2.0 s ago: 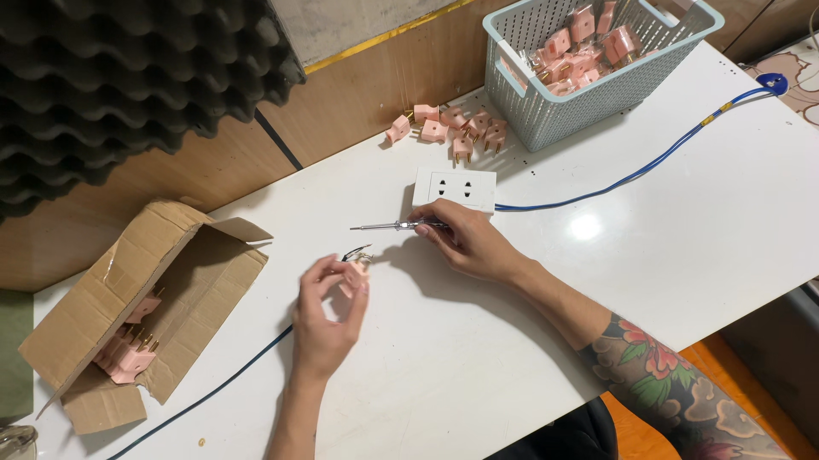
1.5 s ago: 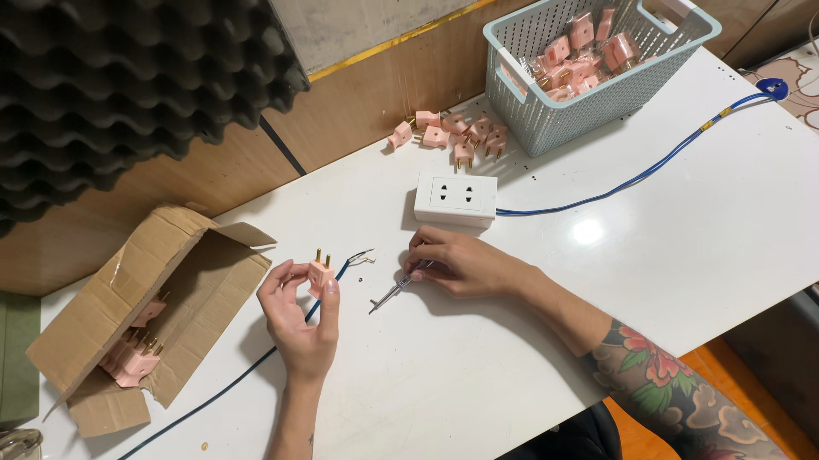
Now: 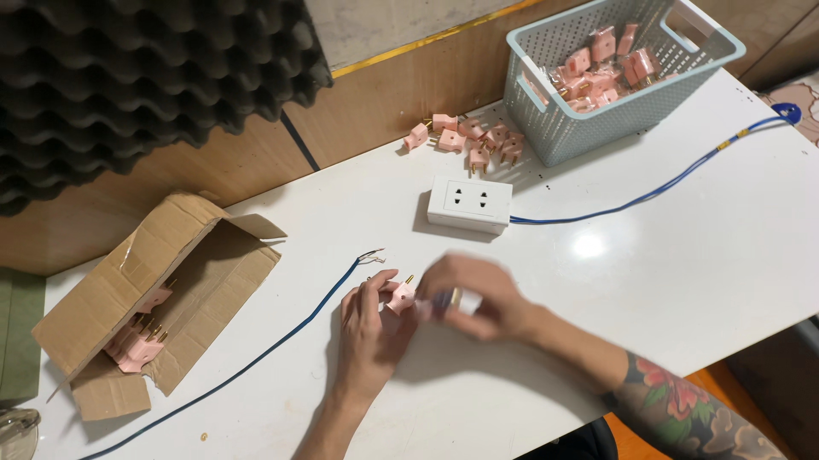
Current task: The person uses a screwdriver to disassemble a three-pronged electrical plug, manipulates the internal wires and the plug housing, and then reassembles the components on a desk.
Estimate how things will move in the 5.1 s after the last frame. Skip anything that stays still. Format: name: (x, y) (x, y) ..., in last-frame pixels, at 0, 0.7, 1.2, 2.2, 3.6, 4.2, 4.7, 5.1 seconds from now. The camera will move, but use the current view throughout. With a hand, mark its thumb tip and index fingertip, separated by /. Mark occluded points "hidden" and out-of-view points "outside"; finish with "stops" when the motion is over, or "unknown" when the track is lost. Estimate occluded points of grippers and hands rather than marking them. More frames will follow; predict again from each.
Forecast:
clear-handled tester screwdriver: (438, 303) (413, 355) (437, 268) (431, 246) (424, 282) (424, 279) (422, 289) (421, 291)
pink plug cover: hidden hidden (378, 279) (416, 249) stops
left hand: (412, 309)/(396, 276) (400, 314)/(396, 276) (369, 281)/(372, 269) (427, 312)/(399, 272) (432, 314)/(410, 304) stops
right hand: (444, 305)/(426, 302) (410, 351)/(395, 344) (432, 275)/(432, 266) (426, 252)/(420, 241) (418, 295)/(406, 262) (417, 292)/(408, 264) (417, 299)/(409, 275) (416, 304)/(408, 282)

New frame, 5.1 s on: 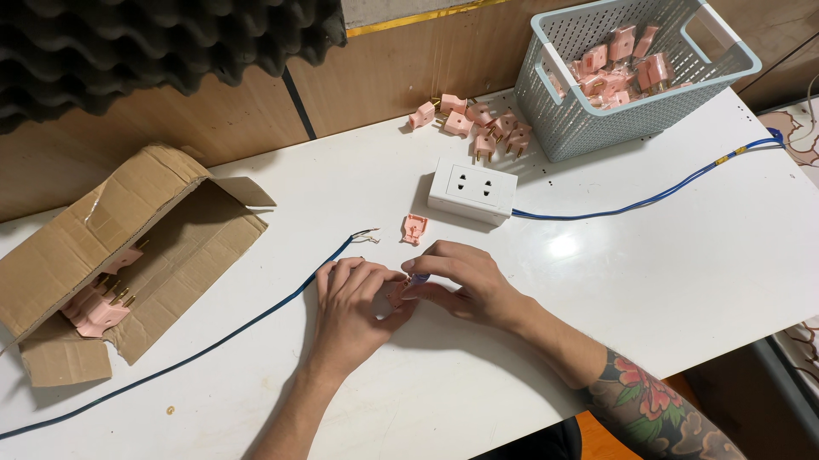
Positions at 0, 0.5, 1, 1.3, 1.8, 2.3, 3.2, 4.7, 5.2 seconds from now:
right hand: (410, 290)/(406, 267) (414, 288)/(407, 268) (417, 275)/(401, 254) (420, 277)/(411, 259) (419, 282)/(407, 264) (424, 280)/(408, 264) (423, 278)/(418, 250) (423, 281)/(411, 261) (421, 283)/(411, 260)

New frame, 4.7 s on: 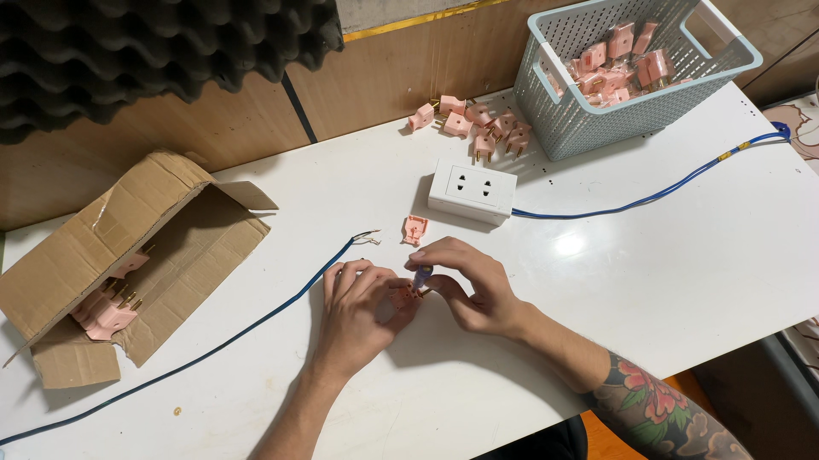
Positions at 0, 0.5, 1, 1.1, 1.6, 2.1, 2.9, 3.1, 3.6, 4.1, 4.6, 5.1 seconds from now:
clear-handled tester screwdriver: (421, 277) (422, 276) (434, 252) (429, 255) (426, 256) (420, 265) (416, 268) (417, 269) (418, 266) (419, 262) (423, 267) (420, 274)
left hand: (421, 307)/(406, 289) (420, 305)/(405, 288) (381, 275)/(369, 258) (384, 277)/(373, 258) (401, 287)/(388, 264) (416, 305)/(404, 285) stops
right hand: (423, 280)/(410, 261) (421, 282)/(410, 260) (446, 249)/(444, 222) (438, 255)/(436, 229) (429, 258)/(425, 233) (423, 263)/(414, 243) (422, 269)/(406, 255) (422, 269)/(408, 254) (418, 270)/(406, 252) (418, 271)/(406, 242) (421, 274)/(415, 249) (418, 278)/(406, 260)

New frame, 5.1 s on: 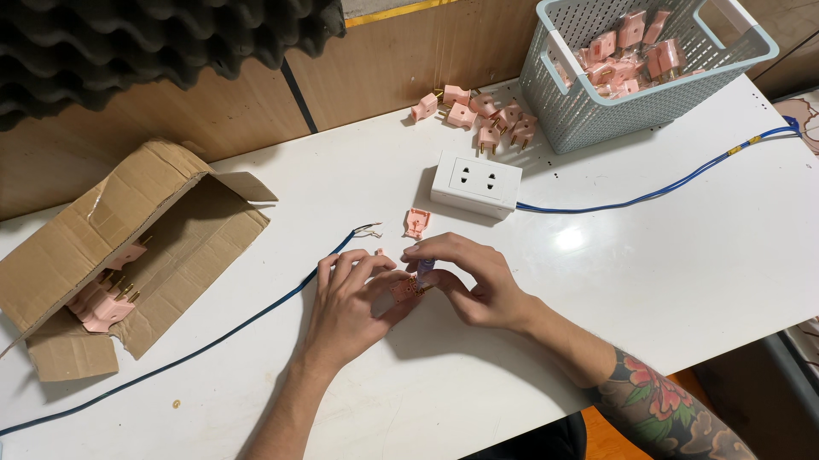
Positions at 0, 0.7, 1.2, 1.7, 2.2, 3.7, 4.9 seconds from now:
clear-handled tester screwdriver: (424, 270) (423, 272) (424, 269) (452, 206) (440, 203) (432, 210) (432, 210)
blue cable with stripped wire ends: (220, 339) (220, 339) (220, 339) (220, 339) (220, 339) (212, 356) (212, 356)
left hand: (416, 303)/(406, 281) (417, 302)/(405, 282) (416, 302)/(405, 282) (417, 298)/(405, 277) (351, 251)/(336, 224) (382, 279)/(384, 292) (381, 286)/(378, 313)
right hand: (421, 274)/(409, 256) (423, 274)/(406, 259) (427, 271)/(409, 251) (460, 216)/(465, 192) (455, 214)/(452, 205) (406, 268)/(405, 261) (405, 270)/(408, 267)

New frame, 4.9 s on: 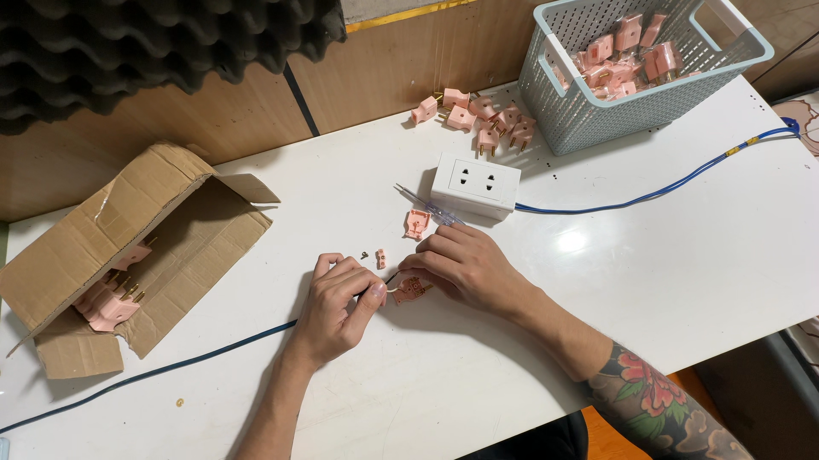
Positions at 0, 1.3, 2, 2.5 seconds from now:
left hand: (383, 284)/(380, 311) (378, 284)/(371, 312) (369, 271)/(372, 297) (368, 270)/(371, 295)
right hand: (407, 269)/(410, 265) (407, 276)/(408, 270) (399, 286)/(399, 272) (400, 274)/(404, 269)

